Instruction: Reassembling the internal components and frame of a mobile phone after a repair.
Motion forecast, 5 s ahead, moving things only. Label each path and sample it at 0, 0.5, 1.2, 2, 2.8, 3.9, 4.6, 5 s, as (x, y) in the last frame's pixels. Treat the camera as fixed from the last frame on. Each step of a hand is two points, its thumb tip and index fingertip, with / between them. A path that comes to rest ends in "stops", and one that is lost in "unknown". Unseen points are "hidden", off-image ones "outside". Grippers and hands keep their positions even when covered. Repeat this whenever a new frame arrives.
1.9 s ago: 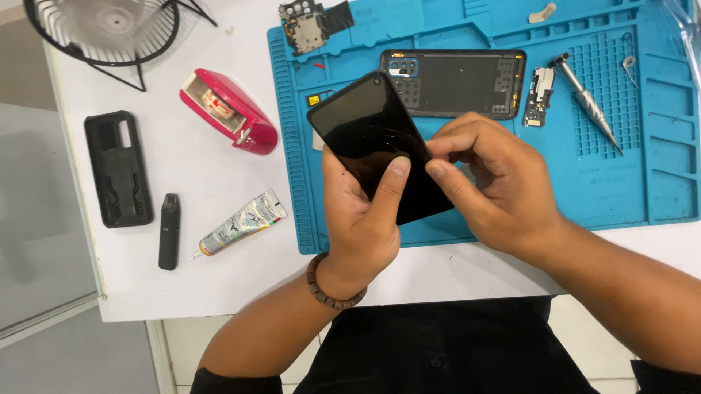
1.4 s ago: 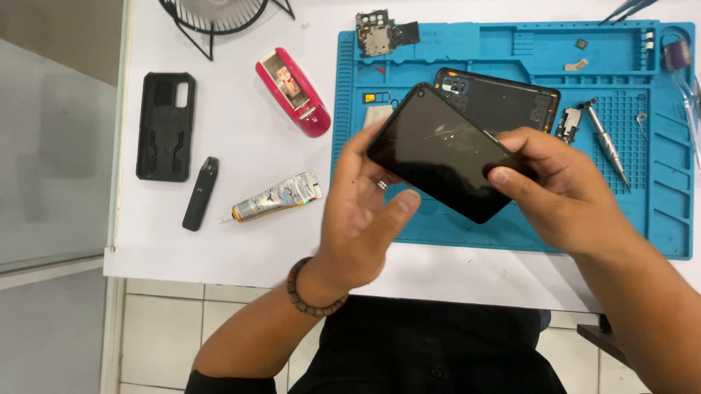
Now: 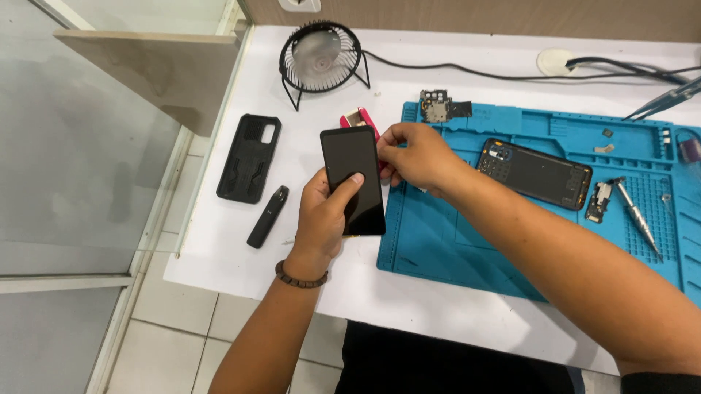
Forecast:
phone body with black screen and exposed battery: (353, 181) (349, 175) (367, 173) (365, 174) (311, 173) (349, 175) (363, 180) (352, 175)
left hand: (360, 176)/(362, 173) (356, 174)/(357, 166) (371, 179)/(364, 183) (370, 180)/(365, 178) (313, 166)/(319, 161) (355, 177)/(352, 180) (373, 187)/(368, 172) (381, 182)/(378, 168)
right hand: (380, 147)/(378, 157) (388, 156)/(384, 167) (389, 168)/(398, 184) (393, 177)/(396, 185) (374, 200)/(385, 207) (378, 150)/(382, 152) (397, 175)/(400, 191) (392, 173)/(383, 190)

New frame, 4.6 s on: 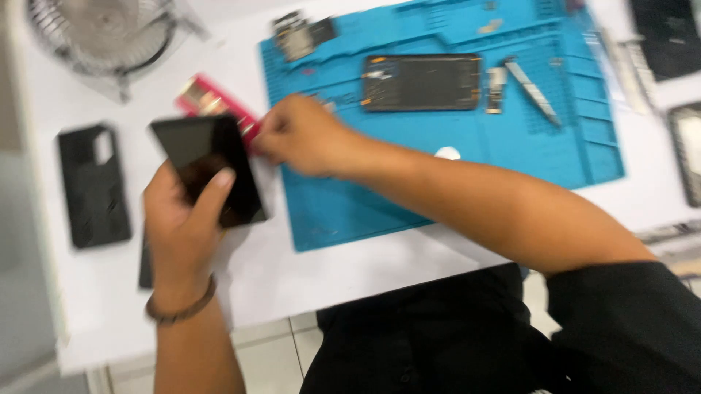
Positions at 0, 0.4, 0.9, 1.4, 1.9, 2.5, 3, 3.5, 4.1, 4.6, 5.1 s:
phone body with black screen and exposed battery: (211, 171) (206, 165) (216, 169) (350, 146) (390, 101) (380, 104) (382, 106) (382, 107) (380, 109) (377, 112) (376, 120)
small strip of clear tape: hidden hidden hidden (421, 119) (439, 118) (421, 131) (421, 132) (419, 133) (419, 135) hidden hidden
left hand: (225, 174)/(215, 157) (247, 157)/(238, 142) (227, 169)/(215, 159) (366, 145)/(340, 90) (413, 110)/(379, 72) (404, 116)/(369, 91) (406, 118)/(370, 92) (407, 119)/(365, 92) (410, 121)/(366, 97) (410, 123)/(372, 94) (411, 125)/(370, 93)
right hand: (256, 144)/(268, 160) (249, 144)/(255, 164) (244, 151)/(247, 143) (424, 107)/(420, 120) (445, 107)/(444, 118) (427, 124)/(431, 126) (426, 127)/(432, 126) (424, 129)/(428, 127) (421, 131)/(428, 131) (434, 116)/(426, 123) (426, 132)/(424, 130)

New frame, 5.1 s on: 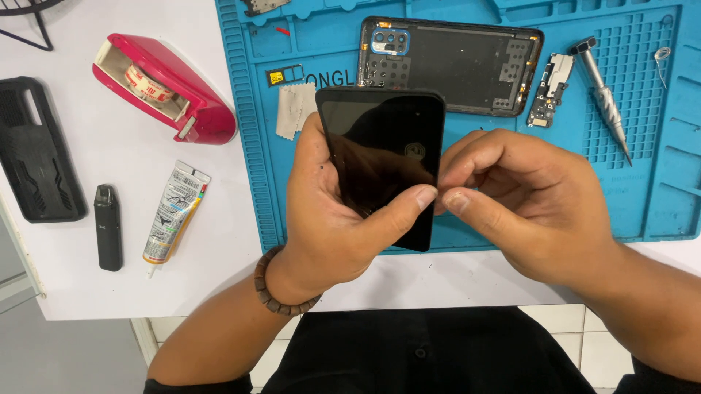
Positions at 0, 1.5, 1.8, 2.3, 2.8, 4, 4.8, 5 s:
phone body with black screen and exposed battery: (381, 164) (390, 169) (395, 177) (401, 185) (404, 190) (413, 193) (396, 169) (388, 168)
left hand: (427, 190)/(379, 124) (431, 204)/(385, 133) (428, 215)/(399, 126) (429, 225)/(410, 132) (435, 228)/(410, 159) (443, 230)/(405, 169) (366, 184)/(370, 106) (334, 171)/(367, 113)
right hand: (450, 192)/(448, 189) (452, 199)/(453, 207) (448, 213)/(447, 215) (441, 225)/(449, 221) (436, 222)/(445, 220) (437, 213)/(441, 221) (445, 170)/(456, 185) (434, 168)/(443, 181)

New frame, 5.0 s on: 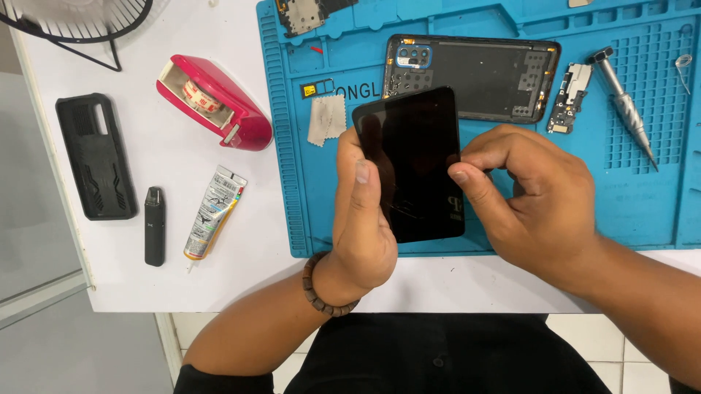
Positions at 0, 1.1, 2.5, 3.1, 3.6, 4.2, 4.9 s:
phone body with black screen and exposed battery: (413, 164) (479, 213) (440, 152) (391, 168) (380, 171) (391, 179) (373, 181)
left hand: (365, 163)/(394, 114) (447, 259)/(463, 175) (462, 256)/(482, 106) (396, 251)/(428, 104) (411, 286)/(429, 115) (433, 317)/(430, 135) (369, 257)/(400, 99)
right hand: (456, 165)/(464, 178) (518, 225)/(520, 190) (529, 216)/(503, 142) (518, 207)/(472, 184) (501, 217)/(469, 186) (496, 213)/(479, 187) (528, 210)/(497, 177)

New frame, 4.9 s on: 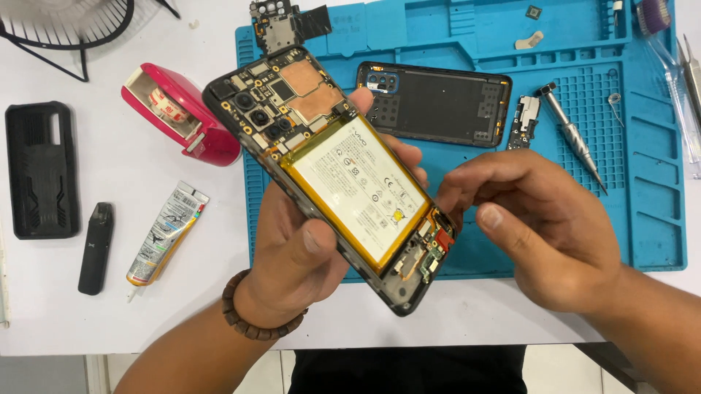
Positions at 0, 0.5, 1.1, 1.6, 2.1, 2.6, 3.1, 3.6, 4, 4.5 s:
phone body with black screen and exposed battery: (334, 175) (375, 193) (382, 196) (382, 196) (381, 200) (390, 218) (387, 207) (389, 208) (388, 210) (382, 205)
left hand: (319, 232)/(363, 97) (322, 195)/(403, 129) (323, 193)/(408, 134) (328, 193)/(410, 133) (332, 202)/(410, 134) (345, 230)/(424, 146) (338, 215)/(417, 135) (348, 220)/(422, 146) (345, 224)/(422, 142) (343, 226)/(417, 132)
right hand: (490, 211)/(459, 183) (482, 259)/(473, 227) (481, 260)/(467, 237) (486, 261)/(468, 237) (496, 250)/(474, 242) (500, 297)/(482, 273) (474, 295)/(479, 256) (491, 293)/(476, 269) (486, 299)/(487, 267) (460, 299)/(465, 265)

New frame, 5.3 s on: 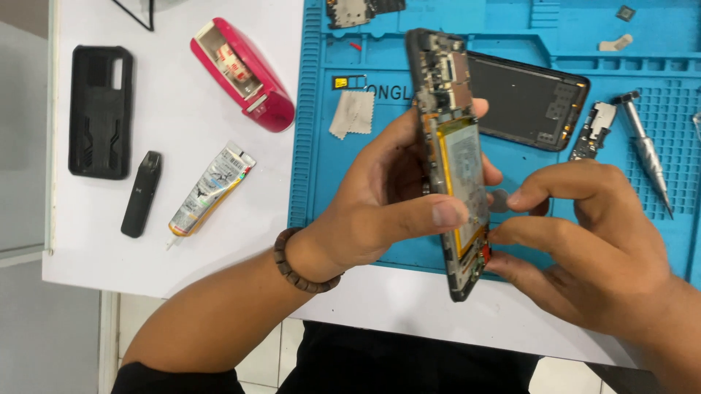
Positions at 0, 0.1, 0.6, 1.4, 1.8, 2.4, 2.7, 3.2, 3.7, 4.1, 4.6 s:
phone body with black screen and exposed battery: (452, 166) (455, 160) (469, 140) (445, 159) (444, 159) (445, 157) (448, 157) (462, 169) (466, 172) (460, 168) (407, 160)
left hand: (456, 206)/(478, 107) (452, 200)/(474, 104) (455, 192)/(475, 110) (439, 170)/(474, 113) (440, 170)/(473, 110) (451, 178)/(472, 111) (459, 183)/(471, 110) (470, 199)/(486, 130) (471, 201)/(493, 136) (458, 195)/(490, 125) (441, 236)/(456, 87)
right hand: (486, 262)/(501, 233) (490, 258)/(502, 221) (502, 250)/(515, 219) (487, 270)/(538, 260) (489, 265)/(531, 259) (486, 251)/(512, 251) (483, 250)/(504, 244) (481, 254)/(488, 257) (482, 259)/(488, 259) (474, 285)/(513, 257) (522, 219)/(494, 206)

